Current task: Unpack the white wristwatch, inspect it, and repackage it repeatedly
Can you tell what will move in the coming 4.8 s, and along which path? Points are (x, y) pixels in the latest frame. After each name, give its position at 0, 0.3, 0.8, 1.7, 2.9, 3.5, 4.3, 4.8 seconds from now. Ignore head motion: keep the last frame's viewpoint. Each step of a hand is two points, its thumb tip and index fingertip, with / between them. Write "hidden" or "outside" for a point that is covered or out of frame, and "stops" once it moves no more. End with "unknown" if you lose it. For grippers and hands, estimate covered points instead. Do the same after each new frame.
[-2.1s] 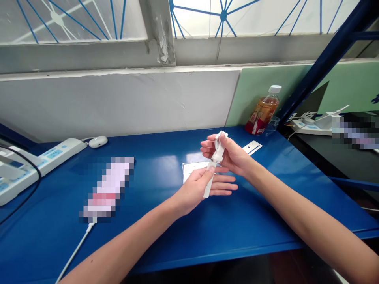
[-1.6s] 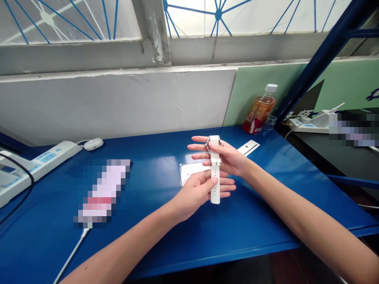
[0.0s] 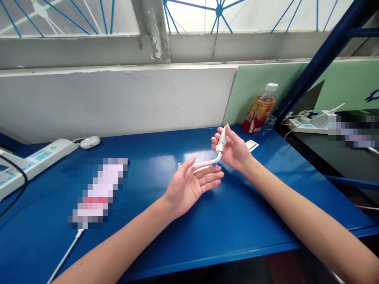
white wristwatch: (220, 147) (218, 150) (209, 164) (206, 161) (208, 161) (198, 156) (219, 162) (214, 163)
clear plastic watch pouch with white insert and tag: (191, 167) (191, 167) (191, 167) (191, 167) (191, 167) (191, 167) (202, 172) (202, 168)
left hand: (196, 156)/(215, 162) (204, 160)/(215, 160) (223, 174)/(226, 171) (217, 169)/(221, 176) (217, 167)/(221, 178) (199, 162)/(203, 159) (203, 183)/(201, 159) (202, 177)/(203, 162)
right hand: (223, 123)/(220, 131) (216, 127)/(205, 134) (209, 134)/(189, 148) (224, 123)/(191, 137) (228, 121)/(191, 138) (215, 158)/(207, 147) (227, 156)/(224, 157) (217, 162)/(217, 160)

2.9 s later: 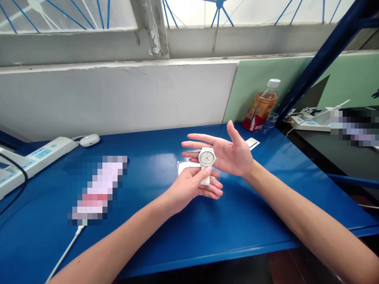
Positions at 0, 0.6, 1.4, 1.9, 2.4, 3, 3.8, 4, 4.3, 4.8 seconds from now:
white wristwatch: (207, 159) (197, 154) (218, 160) (214, 161) (214, 165) (213, 165) (213, 166) (213, 165) (212, 165) hidden
clear plastic watch pouch with white insert and tag: (187, 167) (187, 167) (200, 170) (201, 167) stops
left hand: (216, 166)/(220, 177) (197, 160)/(202, 157) (203, 181)/(200, 157) (201, 175)/(203, 161) stops
right hand: (227, 119)/(190, 136) (214, 156)/(206, 145) (227, 154)/(224, 156) (216, 160)/(216, 158) (219, 167)/(215, 163) (220, 161)/(215, 161) (224, 161)/(215, 161) (224, 160)/(215, 159) (223, 167)/(214, 167) (220, 169)/(206, 155)

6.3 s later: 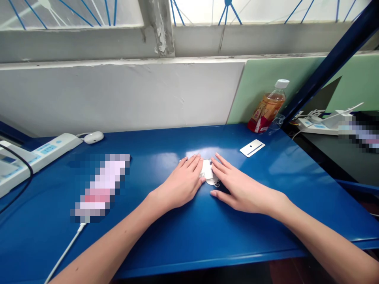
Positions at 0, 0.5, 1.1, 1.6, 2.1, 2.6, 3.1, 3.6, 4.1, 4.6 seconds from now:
white wristwatch: hidden hidden hidden hidden hidden (215, 162) (215, 168) (211, 170) stops
clear plastic watch pouch with white insert and tag: (207, 170) (207, 171) (205, 170) (201, 170) (205, 169) (210, 164) (215, 174) (212, 175) stops
left hand: (205, 178)/(205, 162) (205, 178)/(206, 161) (204, 183)/(200, 155) (199, 186)/(190, 161) (206, 181)/(203, 160) (206, 175)/(209, 156) (208, 182)/(207, 148) (208, 192)/(206, 159) (209, 196)/(204, 157) (210, 199)/(205, 158)
right hand: (213, 192)/(206, 168) (208, 191)/(203, 172) (219, 172)/(212, 162) (218, 182)/(212, 160) (219, 171)/(211, 160) (227, 161)/(223, 156) (221, 155)/(217, 156) (219, 178)/(213, 159) (222, 191)/(212, 157) (223, 192)/(214, 157)

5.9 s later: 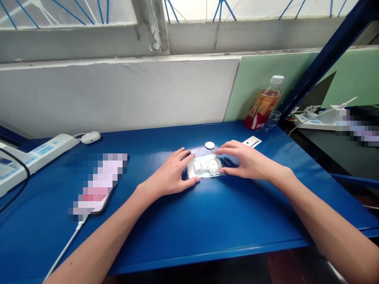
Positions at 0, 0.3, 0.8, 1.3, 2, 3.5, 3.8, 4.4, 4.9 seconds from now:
left hand: (200, 180)/(196, 156) (199, 183)/(193, 156) (198, 185)/(191, 156) (199, 184)/(195, 157) (202, 181)/(199, 160) (199, 170)/(199, 159) (196, 160)/(200, 158) (201, 182)/(201, 153) (202, 183)/(198, 156)
right hand: (220, 171)/(214, 157) (221, 178)/(214, 156) (222, 179)/(213, 155) (221, 179)/(213, 157) (222, 177)/(213, 158) (225, 181)/(215, 158) (221, 161)/(215, 155) (217, 162)/(216, 159) (220, 182)/(211, 156)

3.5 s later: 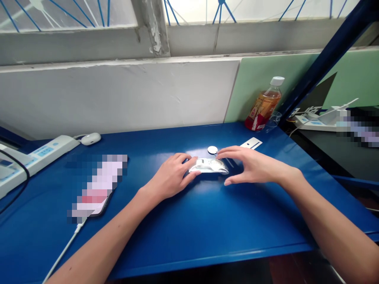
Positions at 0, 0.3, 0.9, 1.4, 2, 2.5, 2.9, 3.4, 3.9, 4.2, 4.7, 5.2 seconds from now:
white wristwatch: (212, 165) hidden hidden hidden hidden hidden hidden hidden hidden (222, 171) stops
left hand: (199, 172)/(199, 161) (196, 162)/(200, 160) (202, 184)/(201, 154) (202, 185)/(198, 157) (203, 181)/(200, 158) (203, 183)/(199, 159) (203, 183)/(198, 159) (202, 182)/(199, 159) (200, 182)/(198, 159) (199, 180)/(195, 158) stops
right hand: (225, 183)/(216, 160) (221, 163)/(215, 156) (218, 163)/(216, 160) (220, 184)/(211, 158) (220, 184)/(213, 160) (220, 183)/(214, 158) (217, 175)/(213, 159) (221, 168)/(214, 163) (227, 163)/(221, 162) (226, 162)/(220, 162) (219, 172)/(215, 162) (218, 169)/(214, 165)

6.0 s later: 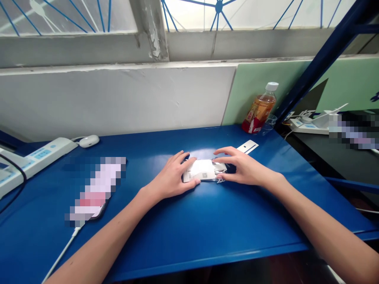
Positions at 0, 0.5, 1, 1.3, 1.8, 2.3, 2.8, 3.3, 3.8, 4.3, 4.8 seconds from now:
white wristwatch: (220, 167) (219, 167) (223, 169) (222, 166) (237, 145) (236, 153) (207, 151) (208, 154) stops
clear plastic watch pouch with white insert and tag: (201, 170) (199, 169) (199, 171) (199, 169) (198, 170) (190, 167) stops
left hand: (198, 181)/(196, 159) (197, 180)/(195, 161) (196, 182)/(195, 162) (196, 181)/(194, 163) (195, 182)/(193, 161) (206, 177)/(207, 155) (212, 162)/(223, 172) (212, 166)/(226, 176) (214, 169)/(229, 180) (214, 166)/(221, 172) (208, 158)/(215, 170)
right hand: (220, 175)/(214, 164) (217, 176)/(214, 166) (220, 177)/(217, 168) (220, 171)/(219, 167) (238, 143)/(237, 140) (236, 143)/(232, 142) (209, 129)/(194, 132) (211, 133)/(192, 138) (208, 138)/(190, 146) (210, 135)/(192, 143) (213, 133)/(205, 142)

